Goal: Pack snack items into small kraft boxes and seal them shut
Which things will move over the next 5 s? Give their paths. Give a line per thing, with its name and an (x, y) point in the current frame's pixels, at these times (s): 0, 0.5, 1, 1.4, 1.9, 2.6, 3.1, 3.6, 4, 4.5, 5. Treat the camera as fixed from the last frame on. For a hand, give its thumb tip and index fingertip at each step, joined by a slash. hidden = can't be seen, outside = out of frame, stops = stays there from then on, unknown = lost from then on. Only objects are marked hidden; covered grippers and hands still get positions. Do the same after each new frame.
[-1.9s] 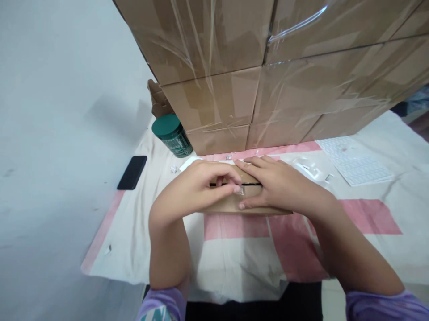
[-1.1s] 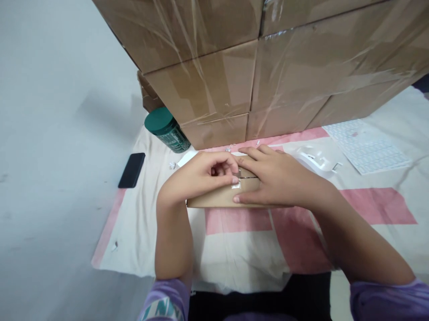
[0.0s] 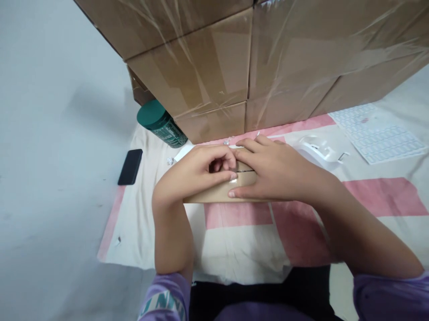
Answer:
kraft box with taped seam: (237, 177) (237, 176) (236, 176) (236, 177) (234, 185) (231, 227) stops
small white label sheet: (183, 152) (183, 152) (183, 152) (183, 152) (183, 152) (205, 159) (210, 153) (204, 160) stops
piece of clear tape: (234, 175) (232, 169) (231, 172) (232, 174) (225, 215) stops
left hand: (235, 174)/(233, 173) (234, 173)/(233, 165) (231, 159)/(230, 158) (234, 184)/(231, 162) (173, 150)/(169, 150) (187, 163)/(190, 156) (182, 153)/(176, 154) (217, 168)/(212, 156) (223, 175)/(217, 156) (219, 169)/(219, 157) (218, 169)/(218, 155)
right hand: (231, 192)/(233, 163) (230, 190)/(226, 153) (229, 191)/(227, 150) (229, 191)/(227, 152) (233, 200)/(224, 155) (229, 157)/(225, 156) (226, 156)/(228, 144) (222, 161)/(217, 150) (219, 171)/(214, 152) (217, 168)/(214, 146) (218, 166)/(216, 144)

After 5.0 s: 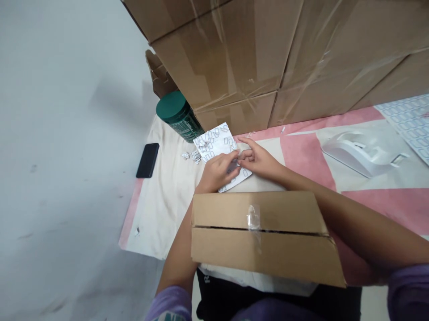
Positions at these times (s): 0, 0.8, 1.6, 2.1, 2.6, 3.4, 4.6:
kraft box with taped seam: (261, 234) (261, 234) (261, 234) (261, 234) (261, 234) (261, 234) (262, 252)
small white label sheet: (222, 155) (222, 152) (221, 160) (222, 160) (218, 161) (232, 163) (244, 163)
left hand: (238, 167)/(239, 152) (233, 163)/(238, 155) (230, 160)/(231, 151) (222, 157)/(224, 149) (234, 165)/(229, 149) (230, 164)/(229, 157) (234, 165)/(233, 163)
right hand: (238, 164)/(236, 139) (242, 167)/(236, 141) (244, 165)/(237, 140) (245, 165)/(238, 142) (237, 166)/(235, 164) (310, 208)/(305, 207) (303, 247)/(300, 237)

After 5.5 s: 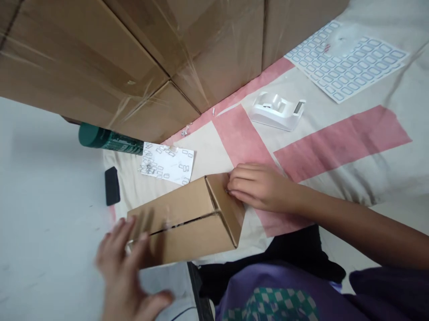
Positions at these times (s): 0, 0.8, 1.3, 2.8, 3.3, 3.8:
kraft box with taped seam: (188, 223) (188, 220) (185, 216) (186, 210) (187, 213) (186, 215)
left hand: (182, 273)/(156, 230) (186, 243)/(169, 226) (187, 239)/(169, 223) (187, 239)/(168, 220) stops
right hand: (231, 192)/(230, 193) (233, 194)/(231, 194) (233, 194)/(228, 189) (230, 187)/(227, 190) (231, 185)/(228, 190) (256, 237)/(228, 164)

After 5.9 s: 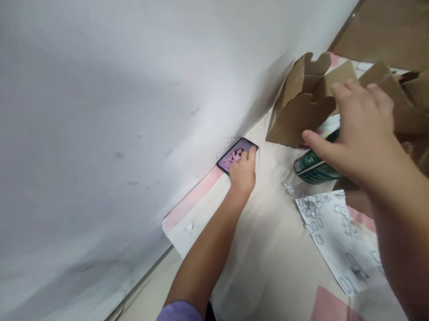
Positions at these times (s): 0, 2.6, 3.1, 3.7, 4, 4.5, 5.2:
green snack canister: (318, 164) (377, 167) outside hidden hidden hidden hidden
left hand: (249, 159)/(254, 149) (385, 165)/(381, 124) outside unknown

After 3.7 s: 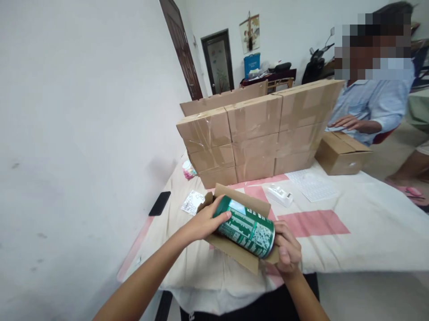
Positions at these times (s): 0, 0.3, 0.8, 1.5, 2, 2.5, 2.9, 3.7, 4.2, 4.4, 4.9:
kraft box with tabbed flaps: (238, 234) (230, 234) (241, 239) (243, 238) (246, 242) (246, 238) (245, 238) (243, 226) (242, 195) stops
green snack canister: (244, 226) (236, 235) (242, 239) (242, 239) hidden hidden hidden hidden hidden hidden hidden
left hand: (230, 212)/(229, 197) (221, 222)/(222, 215) (192, 253)/(206, 232) (215, 250)/(218, 228) (219, 244)/(223, 229) (245, 258)/(235, 231) (242, 259)/(240, 229) (244, 245)/(243, 222) (240, 213)/(244, 198) (238, 205)/(243, 191) (240, 205)/(243, 190)
right hand: (280, 247)/(268, 247) (275, 242)/(267, 245) (308, 241)/(294, 224) (274, 238)/(272, 217) (269, 234)/(265, 214) (273, 229)/(264, 222) (274, 233)/(264, 230) (268, 224)/(259, 221) (285, 181)/(288, 188) (285, 182)/(285, 187) (283, 184)/(282, 188)

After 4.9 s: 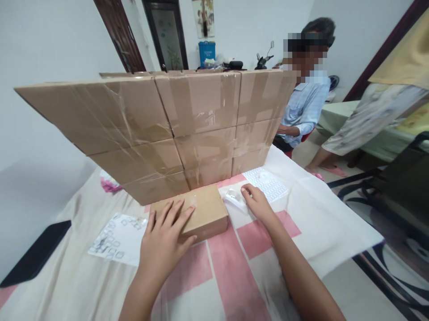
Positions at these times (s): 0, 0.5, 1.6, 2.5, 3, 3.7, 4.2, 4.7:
right hand: (242, 189)/(241, 194) (244, 187)/(244, 201) (248, 189)/(253, 200) (244, 192)/(246, 201) (245, 193)/(247, 200) stops

